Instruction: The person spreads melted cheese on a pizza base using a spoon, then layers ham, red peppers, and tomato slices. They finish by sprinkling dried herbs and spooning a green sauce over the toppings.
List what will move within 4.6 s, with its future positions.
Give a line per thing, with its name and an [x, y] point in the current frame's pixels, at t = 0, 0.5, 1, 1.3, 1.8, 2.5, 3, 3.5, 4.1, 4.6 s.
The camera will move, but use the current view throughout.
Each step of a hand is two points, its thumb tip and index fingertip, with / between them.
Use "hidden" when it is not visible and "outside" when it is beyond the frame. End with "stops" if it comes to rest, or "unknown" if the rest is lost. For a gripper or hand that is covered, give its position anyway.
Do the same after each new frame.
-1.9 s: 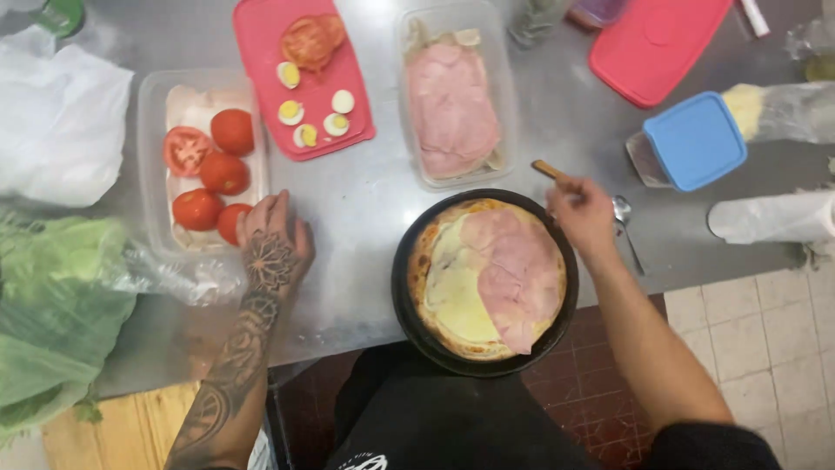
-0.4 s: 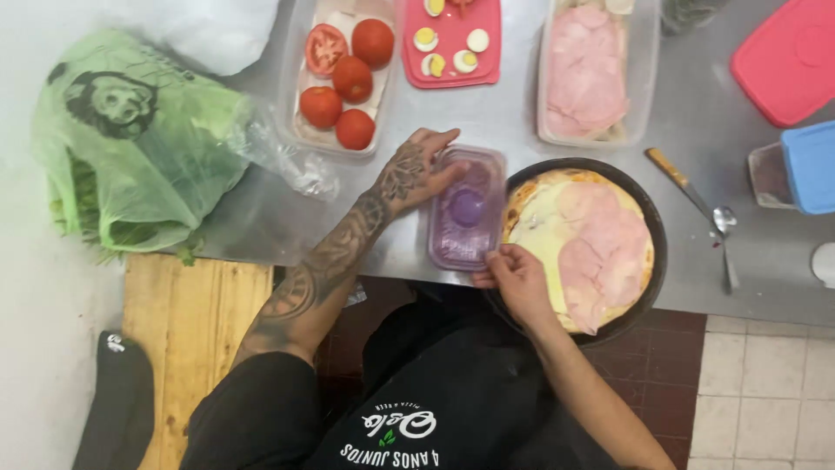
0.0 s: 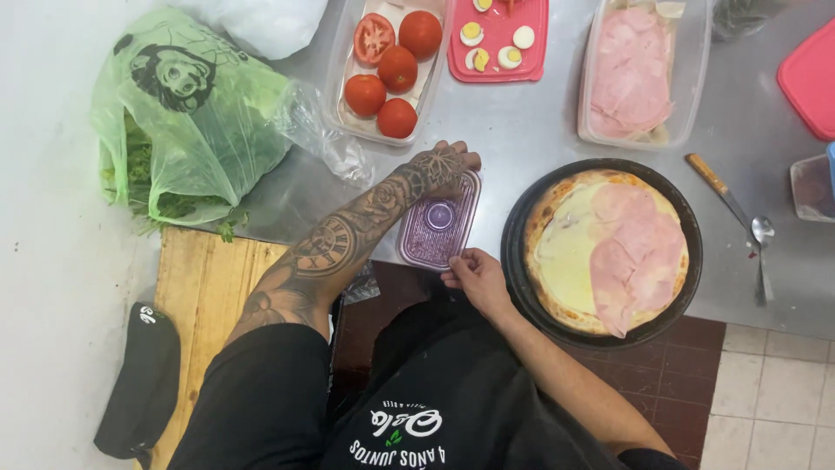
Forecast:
purple plastic lid: [440, 217] [438, 213] [427, 210] [354, 183] [338, 212] [343, 205] stops
short red pepper piece: hidden hidden hidden hidden hidden [436, 201] [445, 193] [572, 213] [629, 264] [636, 279]
left hand: [459, 199]/[472, 171] [456, 191]/[487, 159] [438, 198]/[441, 168] [346, 216]/[328, 213] [373, 257]/[361, 235] [424, 216]/[428, 202] [436, 203]/[440, 188] [569, 220]/[573, 204] [622, 264]/[618, 258] [634, 269]/[622, 272]
right hand: [453, 259]/[453, 257] [451, 260]/[452, 251] [457, 259]/[458, 248] [472, 253]/[471, 236] [426, 212]/[427, 205] [440, 208]/[440, 197] [446, 190]/[436, 183] [570, 220]/[571, 210] [638, 271]/[634, 265] [639, 289]/[639, 283]

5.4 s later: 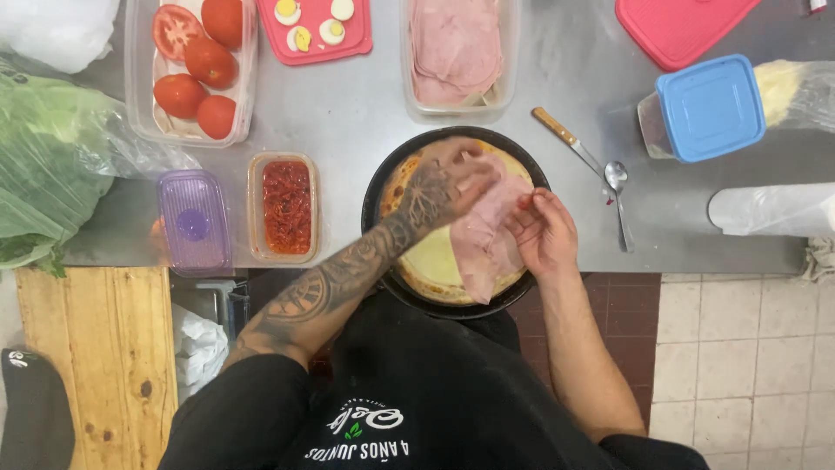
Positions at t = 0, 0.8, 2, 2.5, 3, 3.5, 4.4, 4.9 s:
slice of ham: hidden hidden [455, 46] [458, 18] [472, 194] [471, 197] [474, 180] [474, 180]
left hand: [491, 175]/[489, 163] [465, 89]/[451, 69] [444, 48]/[455, 30] outside [491, 156]/[495, 158] [477, 158]/[482, 155] [480, 223]/[485, 211] [436, 233]/[430, 212]
right hand: [536, 199]/[533, 193] [582, 244]/[586, 238] [596, 244]/[593, 235] [590, 237]/[585, 223] [478, 213]/[492, 226] [463, 228]/[468, 242] [478, 227]/[476, 215] [433, 217]/[426, 208]

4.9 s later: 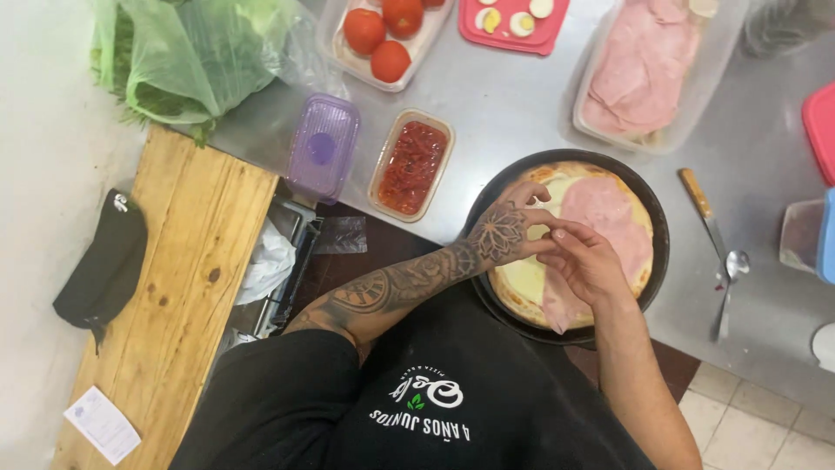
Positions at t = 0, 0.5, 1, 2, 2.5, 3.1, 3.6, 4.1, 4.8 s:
red pepper strip: hidden hidden hidden [403, 148] [478, 165] [576, 220] [578, 217] [585, 209] [585, 209]
left hand: [554, 248]/[555, 227] [404, 162]/[403, 146] [392, 143]/[395, 125] [389, 173]/[389, 159] [470, 174]/[477, 164] [618, 207]/[626, 206] [621, 190]/[631, 184] [463, 125]/[470, 106] [349, 182]/[352, 167]
right hand: [555, 232]/[551, 221] [570, 120]/[639, 63] [407, 180]/[407, 174] [401, 149]/[400, 141] [470, 168]/[478, 160] [564, 244]/[566, 239] [563, 241]/[563, 238] [578, 246]/[585, 234] [384, 175]/[395, 169]

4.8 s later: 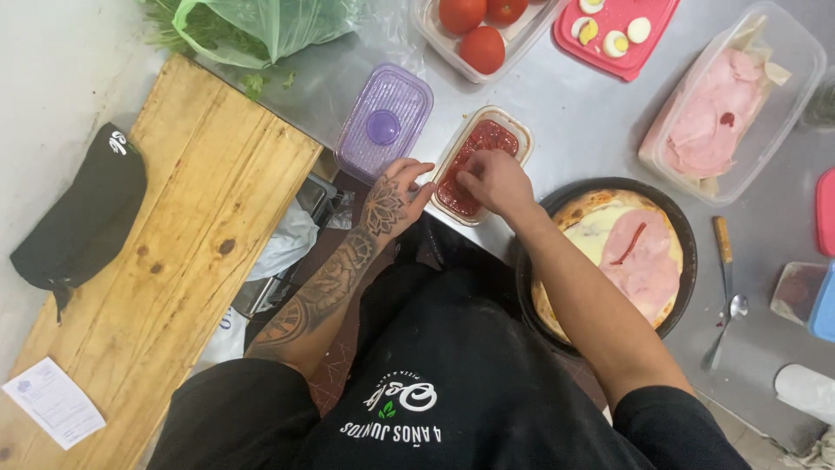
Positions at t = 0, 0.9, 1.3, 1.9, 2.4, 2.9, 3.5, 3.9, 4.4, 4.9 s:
red pepper strip: hidden [614, 291] [593, 304] [602, 304] stops
red pepper strip: hidden hidden hidden hidden hidden hidden [481, 163] [519, 160] [706, 275] [646, 318]
left hand: [432, 181]/[434, 165] [619, 289]/[623, 281] [597, 295]/[607, 284] [621, 282]/[621, 277] [507, 135]/[514, 122] [426, 192]/[430, 182] [482, 180]/[490, 143] [500, 170]/[508, 155] [673, 263]/[675, 262] [622, 300]/[625, 298]
right hand: [460, 177]/[468, 172] [608, 300]/[612, 294] [598, 311]/[600, 309] [592, 322]/[598, 321] [587, 301]/[607, 298] [449, 181]/[464, 175] [484, 166]/[477, 159] [525, 163]/[523, 158] [704, 280]/[706, 273] [639, 326]/[643, 327]

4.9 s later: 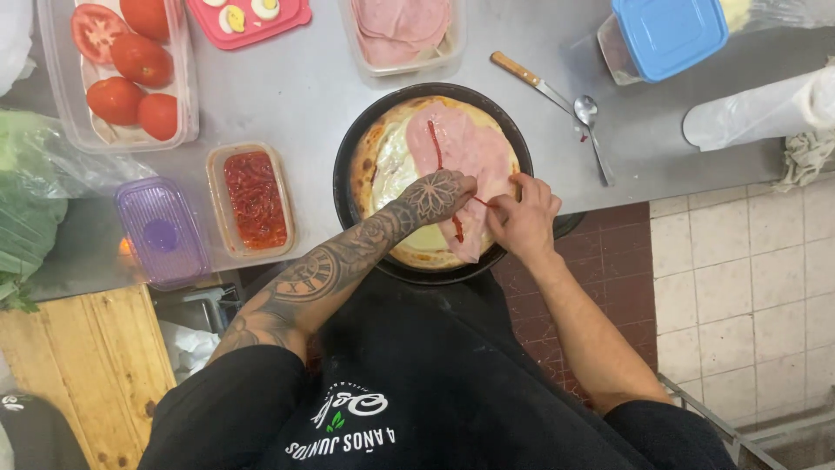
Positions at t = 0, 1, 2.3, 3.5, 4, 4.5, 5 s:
red pepper strip: hidden hidden hidden hidden hidden [42, 244] outside
left hand: [469, 195]/[472, 191] [424, 186]/[426, 186] [465, 195]/[462, 186] [260, 205]/[259, 200] [238, 190]/[233, 191] [192, 183]/[207, 176] [172, 173]/[184, 160]
right hand: [490, 208]/[495, 206] [486, 202]/[492, 197] [494, 203]/[498, 196] [325, 202]/[324, 190] [271, 214]/[263, 194] [237, 196]/[239, 180] [205, 206]/[196, 176]

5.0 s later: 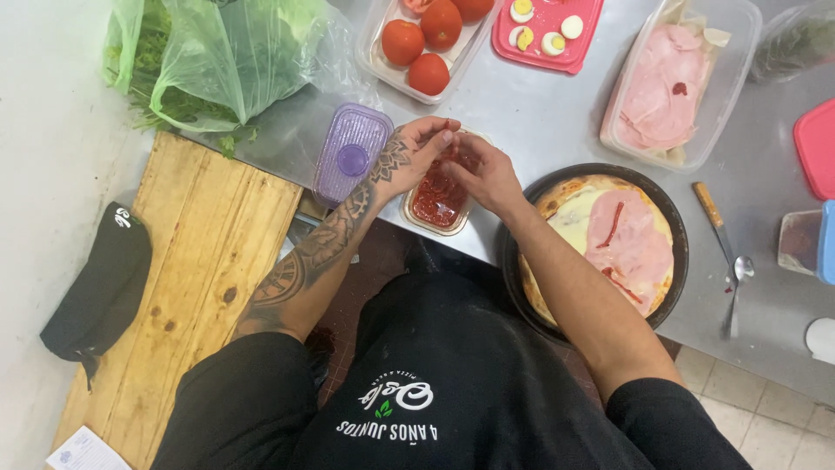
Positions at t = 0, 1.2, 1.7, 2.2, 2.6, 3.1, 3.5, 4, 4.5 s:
red pepper strip: [454, 141] outside outside [761, 257] [772, 262] [776, 254] stops
left hand: [453, 132]/[459, 127] [649, 200]/[651, 193] [654, 275]/[641, 266] [618, 257]/[600, 252] [611, 230]/[589, 223] [621, 208]/[599, 205] [622, 264]/[620, 257] [608, 295]/[617, 279] [590, 324]/[609, 304]
right hand: [438, 168]/[446, 142] [691, 228]/[689, 219] [664, 263]/[658, 256] [644, 246]/[644, 239] [644, 250]/[648, 241] [623, 252]/[627, 243] [629, 289]/[637, 280] [628, 307]/[634, 306] [620, 323]/[631, 315]

